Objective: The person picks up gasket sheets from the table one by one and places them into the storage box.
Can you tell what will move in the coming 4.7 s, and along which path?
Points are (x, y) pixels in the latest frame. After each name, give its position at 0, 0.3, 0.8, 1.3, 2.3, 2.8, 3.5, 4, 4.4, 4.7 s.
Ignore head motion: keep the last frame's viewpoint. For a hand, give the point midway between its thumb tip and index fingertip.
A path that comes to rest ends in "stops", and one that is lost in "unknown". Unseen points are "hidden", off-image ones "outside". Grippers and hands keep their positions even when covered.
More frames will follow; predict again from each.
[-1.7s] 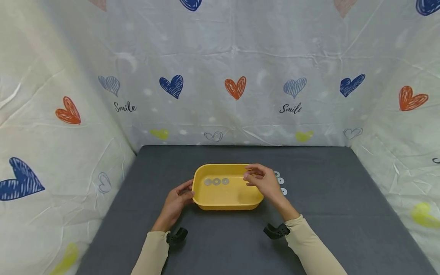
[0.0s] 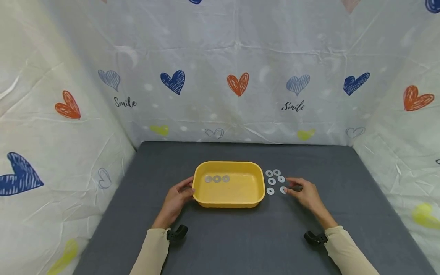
silver ring gasket: (283, 190) (283, 190) (283, 190) (284, 190) (286, 191) (285, 187) (278, 180) (266, 177) (255, 175) (246, 175)
right hand: (271, 182) (271, 185) (268, 188) (269, 188) (272, 187) (271, 184) (262, 176) (252, 173) (241, 172) (233, 171)

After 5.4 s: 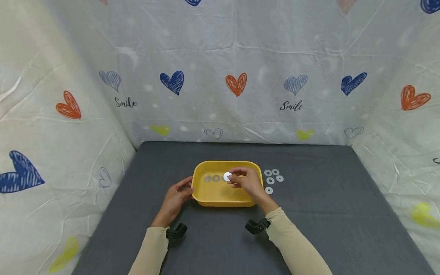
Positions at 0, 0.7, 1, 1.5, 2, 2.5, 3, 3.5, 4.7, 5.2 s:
silver ring gasket: (228, 176) (215, 177) (213, 178) (208, 181) (208, 184) (207, 187) stops
right hand: (216, 173) (205, 174) (202, 174) (198, 177) (197, 179) (197, 182) (198, 181) (203, 175) (230, 180) (246, 184)

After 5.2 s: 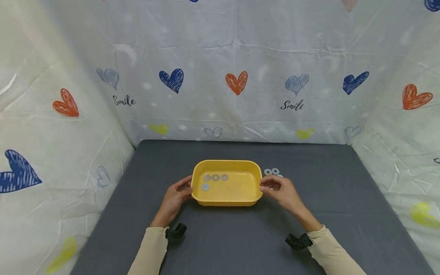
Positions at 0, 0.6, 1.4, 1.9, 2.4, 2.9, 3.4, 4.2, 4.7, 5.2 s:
right hand: (246, 184) (265, 179) (268, 174) (268, 178) (267, 177) (267, 176) (268, 177) (272, 175) (273, 176) (270, 175)

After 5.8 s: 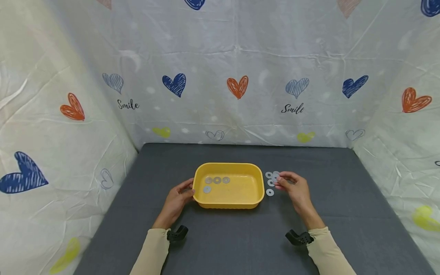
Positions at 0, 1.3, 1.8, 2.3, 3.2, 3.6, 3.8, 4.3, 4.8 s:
silver ring gasket: (276, 178) (250, 176) (241, 178) (232, 178) (217, 180) (215, 182) (214, 183) (215, 185) (216, 189)
right hand: (264, 175) (239, 173) (229, 174) (221, 175) (207, 176) (205, 178) (204, 179) (204, 181) (205, 183)

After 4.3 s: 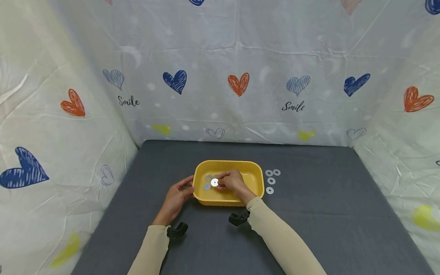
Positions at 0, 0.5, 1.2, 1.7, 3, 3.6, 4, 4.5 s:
right hand: (204, 179) (205, 181) (211, 174) (221, 170) (258, 165) (262, 165) (262, 167) (263, 169)

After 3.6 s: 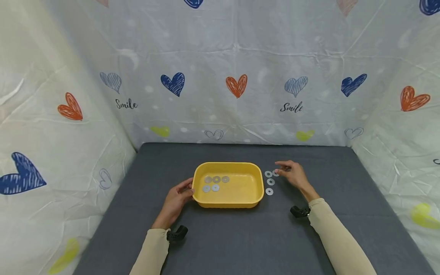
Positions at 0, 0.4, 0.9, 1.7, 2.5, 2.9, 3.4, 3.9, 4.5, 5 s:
silver ring gasket: (276, 173) (276, 173) (276, 173) (278, 173) (282, 173) (281, 179) (277, 180) (271, 179) (257, 173) (243, 174)
right hand: (261, 166) (261, 168) (262, 170) (263, 171) (268, 170) (266, 174) (263, 175) (258, 174) (244, 169) (232, 170)

